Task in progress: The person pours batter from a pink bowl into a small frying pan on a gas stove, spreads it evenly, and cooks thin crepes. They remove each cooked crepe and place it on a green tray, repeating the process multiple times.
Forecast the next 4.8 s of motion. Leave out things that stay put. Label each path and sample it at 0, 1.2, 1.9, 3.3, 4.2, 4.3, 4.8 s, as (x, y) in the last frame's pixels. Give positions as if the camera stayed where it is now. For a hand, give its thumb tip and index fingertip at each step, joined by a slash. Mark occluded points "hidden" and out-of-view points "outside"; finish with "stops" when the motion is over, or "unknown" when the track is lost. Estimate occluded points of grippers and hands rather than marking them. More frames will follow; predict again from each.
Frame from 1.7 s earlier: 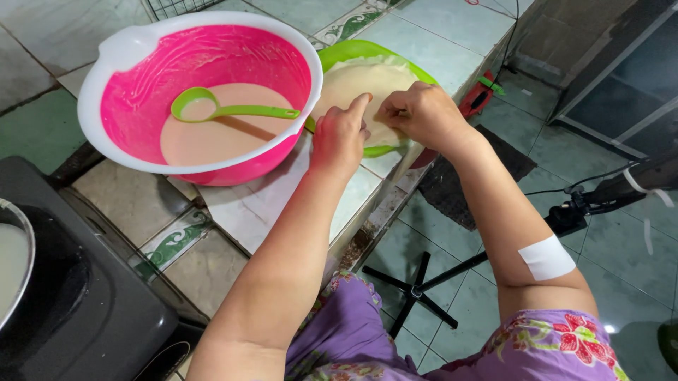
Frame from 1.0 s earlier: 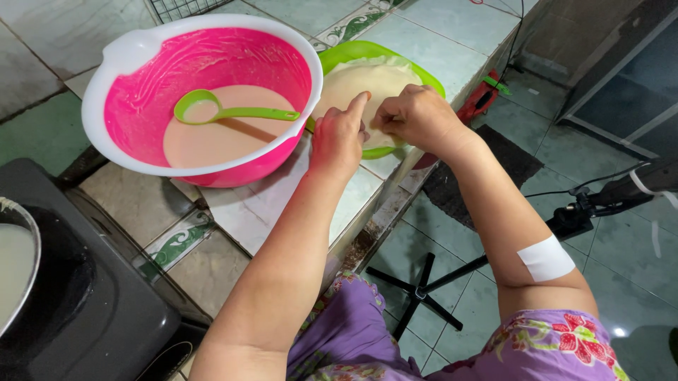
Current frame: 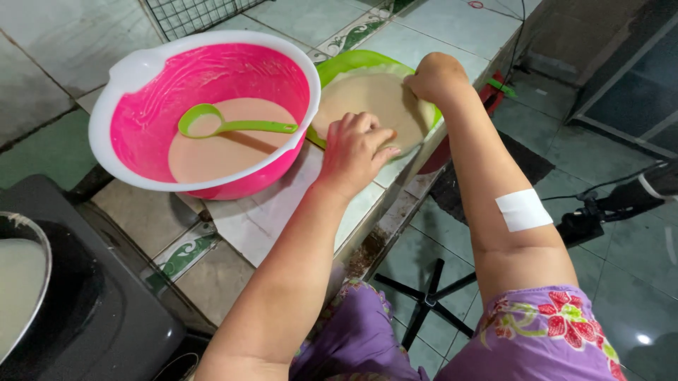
thin pale crepe: (373, 103) (377, 100) (340, 112) (288, 206) stops
left hand: (397, 153)/(393, 134) (408, 156)/(404, 134) (378, 141)/(381, 136) outside outside outside outside
right hand: (409, 80)/(422, 77) (402, 55)/(406, 62) (392, 124)/(390, 111) (194, 266)/(210, 254) (193, 276)/(207, 263) stops

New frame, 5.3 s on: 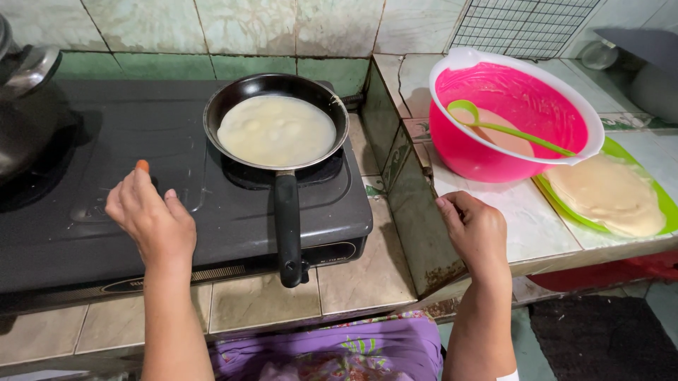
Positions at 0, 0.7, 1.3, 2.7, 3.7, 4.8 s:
green plastic ladle: (503, 129) (503, 129) (503, 129) (512, 96) (508, 102) (481, 111)
left hand: (172, 196)/(143, 170) (173, 195)/(146, 169) (233, 209)/(255, 202) (202, 180)/(150, 161) (208, 183)/(156, 161) (211, 184)/(162, 161)
right hand: (439, 201)/(446, 201) (440, 200)/(447, 201) (439, 200)/(446, 200) (550, 111)/(534, 101) (545, 119)/(543, 113) (528, 116)/(518, 111)

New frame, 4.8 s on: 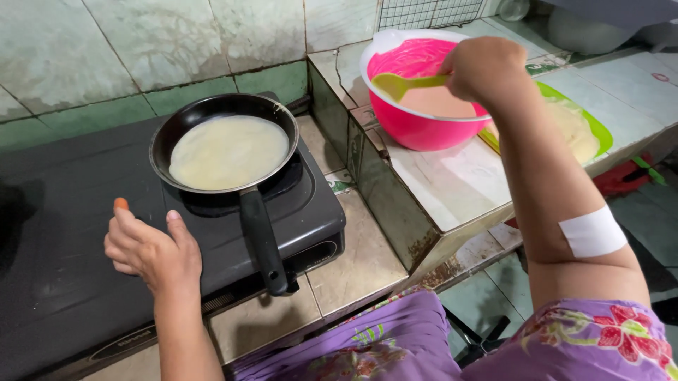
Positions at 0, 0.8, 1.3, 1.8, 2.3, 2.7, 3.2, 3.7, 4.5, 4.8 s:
green plastic ladle: (415, 83) (469, 47) (468, 88) (471, 57) (488, 85) (485, 100) (437, 89) (449, 96) (439, 104) (428, 85)
right hand: (457, 77)/(447, 75) (514, 61)/(507, 62) (509, 76)/(510, 72) (512, 73)/(512, 71) (531, 69)/(532, 65) (540, 82)/(539, 85) (466, 83)/(467, 81) (487, 84)/(490, 84) (474, 99)/(452, 100) (461, 76)/(460, 76)

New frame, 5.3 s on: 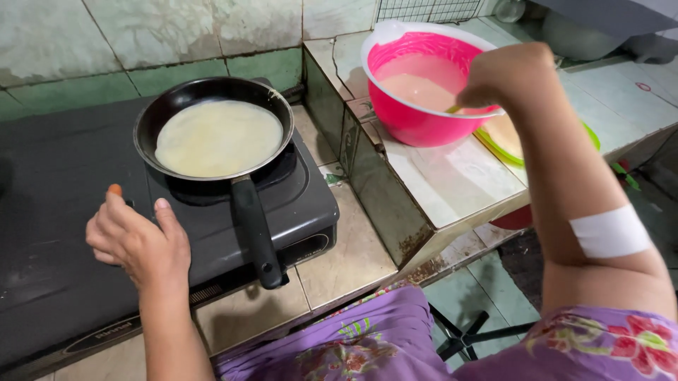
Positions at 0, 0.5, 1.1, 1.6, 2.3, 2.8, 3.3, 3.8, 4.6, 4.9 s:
green plastic ladle: (454, 108) (439, 60) (508, 7) (434, 95) stops
left hand: (165, 208)/(117, 196) (166, 205)/(118, 192) (168, 204)/(119, 191) (167, 204)/(118, 190) (156, 195)/(101, 179) (158, 195)/(102, 181) (156, 198)/(101, 182) (159, 198)/(104, 180) stops
right hand: (475, 100)/(489, 94) (459, 78)/(468, 70) (524, 43)/(534, 20) (469, 88)/(459, 86) (418, 45)/(414, 26) (364, 75)/(359, 57) (316, 114)/(301, 96) (319, 132)/(317, 119) (333, 172)/(327, 160) (336, 173)/(332, 165)

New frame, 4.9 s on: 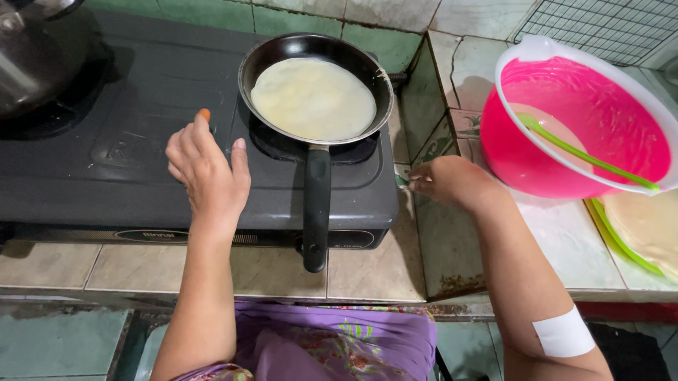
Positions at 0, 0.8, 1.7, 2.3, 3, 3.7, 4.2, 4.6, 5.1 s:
small black frying pan: (316, 99) (316, 99) (316, 99) (316, 99) (311, 99) (464, 4) outside outside outside
thin pale crepe: (312, 98) (312, 98) (312, 98) (312, 98) (312, 97) (462, 5) outside outside outside
left hand: (243, 147)/(203, 113) (245, 147)/(205, 114) (248, 148)/(209, 113) (243, 149)/(204, 112) (239, 149)/(198, 113) (236, 161)/(205, 129) (224, 172)/(197, 141) (222, 172)/(193, 148) (224, 168)/(196, 153)
right hand: (414, 188)/(412, 177) (417, 191)/(415, 186) (427, 188)/(423, 184) (368, 223)/(334, 230) (327, 186)/(292, 184) (530, 263)/(476, 214) outside outside outside

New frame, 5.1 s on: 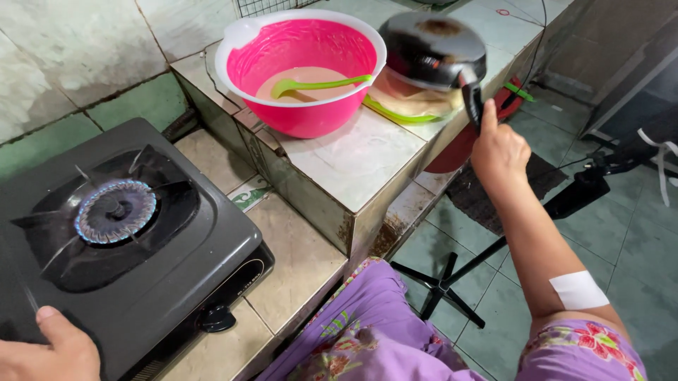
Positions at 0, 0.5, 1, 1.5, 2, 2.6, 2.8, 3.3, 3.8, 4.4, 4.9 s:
green plastic ladle: (316, 86) (316, 86) (316, 86) (316, 86) (316, 86) (293, 86) (293, 72) (337, 79) (335, 75) (305, 36) (305, 70)
small black frying pan: (434, 51) (412, 16) (28, 213) (60, 210) (55, 217) (65, 214) stops
left hand: (57, 332)/(8, 348) (120, 309)/(57, 305) (202, 305)/(161, 266) (187, 304)/(159, 265) (147, 323)/(145, 281) (15, 336)/outside (27, 324)/outside (40, 321)/outside (37, 323)/outside (37, 317)/outside (34, 314)/outside
right hand: (488, 138)/(493, 102) (407, 101)/(412, 92) (148, 267)/(154, 279) (143, 270)/(150, 280) (235, 178)/(244, 171) (317, 92)/(316, 83) (324, 67)/(313, 70) (367, 56)/(367, 55) (362, 50)/(364, 50) (349, 30)/(338, 30) (334, 54)/(337, 51)

